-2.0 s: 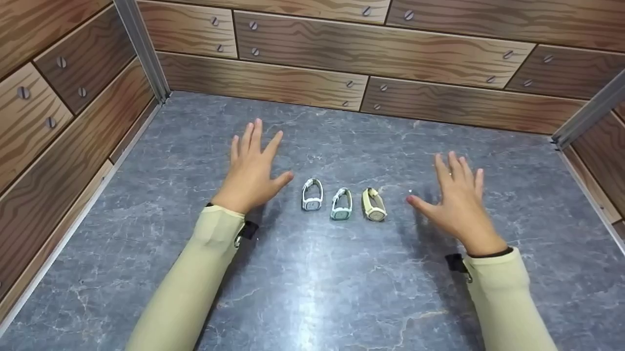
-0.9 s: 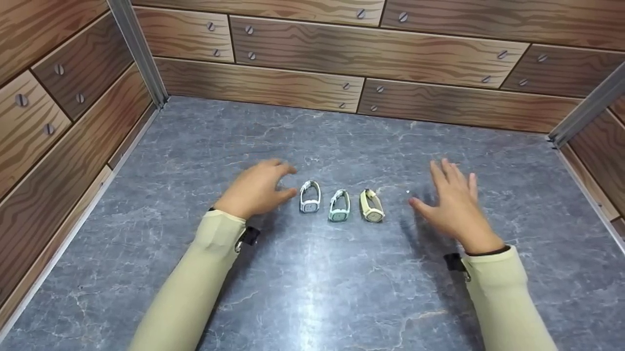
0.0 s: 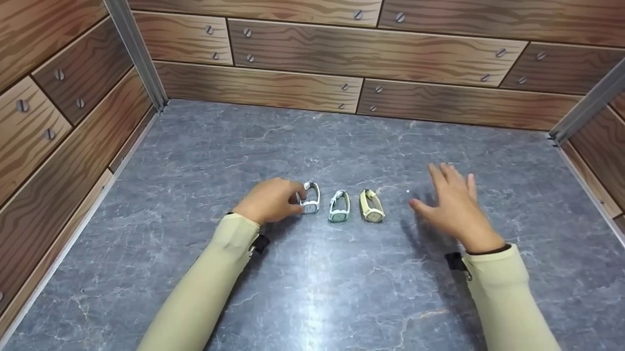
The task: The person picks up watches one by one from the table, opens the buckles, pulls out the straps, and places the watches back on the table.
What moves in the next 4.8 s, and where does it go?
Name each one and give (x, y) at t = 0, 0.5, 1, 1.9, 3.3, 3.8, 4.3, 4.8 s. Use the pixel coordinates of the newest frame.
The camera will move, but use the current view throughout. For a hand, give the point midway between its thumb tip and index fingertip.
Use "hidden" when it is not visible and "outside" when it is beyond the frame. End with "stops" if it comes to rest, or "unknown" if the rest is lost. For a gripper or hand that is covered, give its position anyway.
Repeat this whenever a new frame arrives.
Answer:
white wristwatch: (310, 199) (314, 199) (334, 182) (369, 186) (366, 194) (361, 196) (365, 201) (367, 203)
left hand: (314, 209) (314, 208) (331, 198) (358, 207) (359, 204) (356, 205) (362, 207) (368, 210)
right hand: (426, 187) (421, 189) (419, 192) (394, 190) (389, 197) (385, 202) (385, 207) (389, 209)

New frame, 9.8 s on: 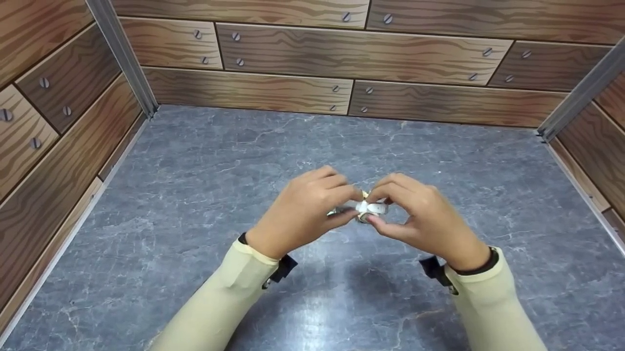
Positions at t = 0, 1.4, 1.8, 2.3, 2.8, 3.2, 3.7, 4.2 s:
white wristwatch: (367, 208) (366, 207) (367, 207) (368, 204) (368, 204) (367, 205) (363, 193) (362, 194)
left hand: (368, 211) (366, 209) (367, 210) (362, 208) (365, 207) (363, 208) (353, 199) (352, 198)
right hand: (376, 213) (374, 211) (375, 212) (377, 210) (378, 209) (377, 210) (397, 192) (395, 202)

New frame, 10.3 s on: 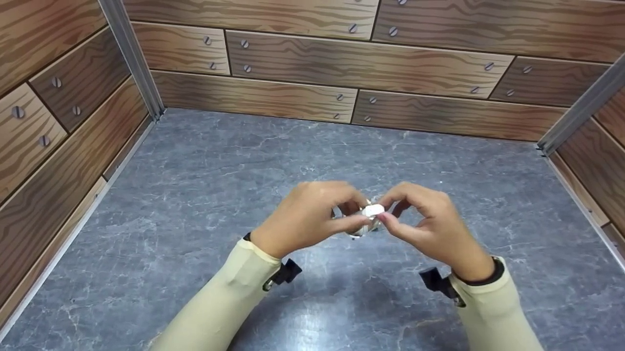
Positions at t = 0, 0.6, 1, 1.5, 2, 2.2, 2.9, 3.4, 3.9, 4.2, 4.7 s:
white wristwatch: (368, 216) (370, 213) (369, 215) (370, 214) (370, 214) (370, 211) (371, 211) (374, 208) (375, 203) (374, 206) (371, 211)
right hand: (385, 217) (382, 217) (385, 215) (381, 218) (381, 219) (383, 216) (383, 216) (386, 212) (392, 205) (388, 211) (386, 209)

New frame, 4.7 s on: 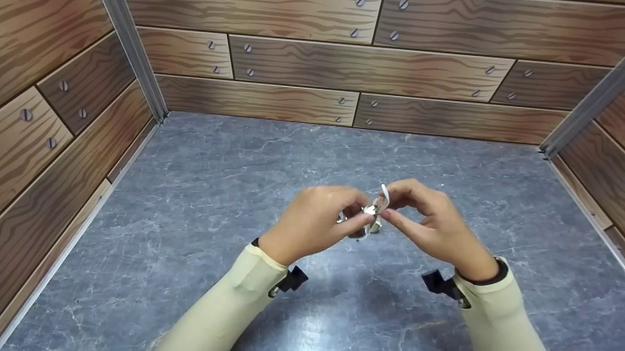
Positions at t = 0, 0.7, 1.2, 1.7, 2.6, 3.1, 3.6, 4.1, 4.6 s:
white wristwatch: (372, 213) (366, 220) (362, 224) (363, 225) (372, 215) (370, 217) (369, 217) (368, 216) (366, 212)
right hand: (387, 211) (382, 218) (378, 224) (378, 226) (387, 217) (385, 219) (383, 215) (380, 213) (377, 220)

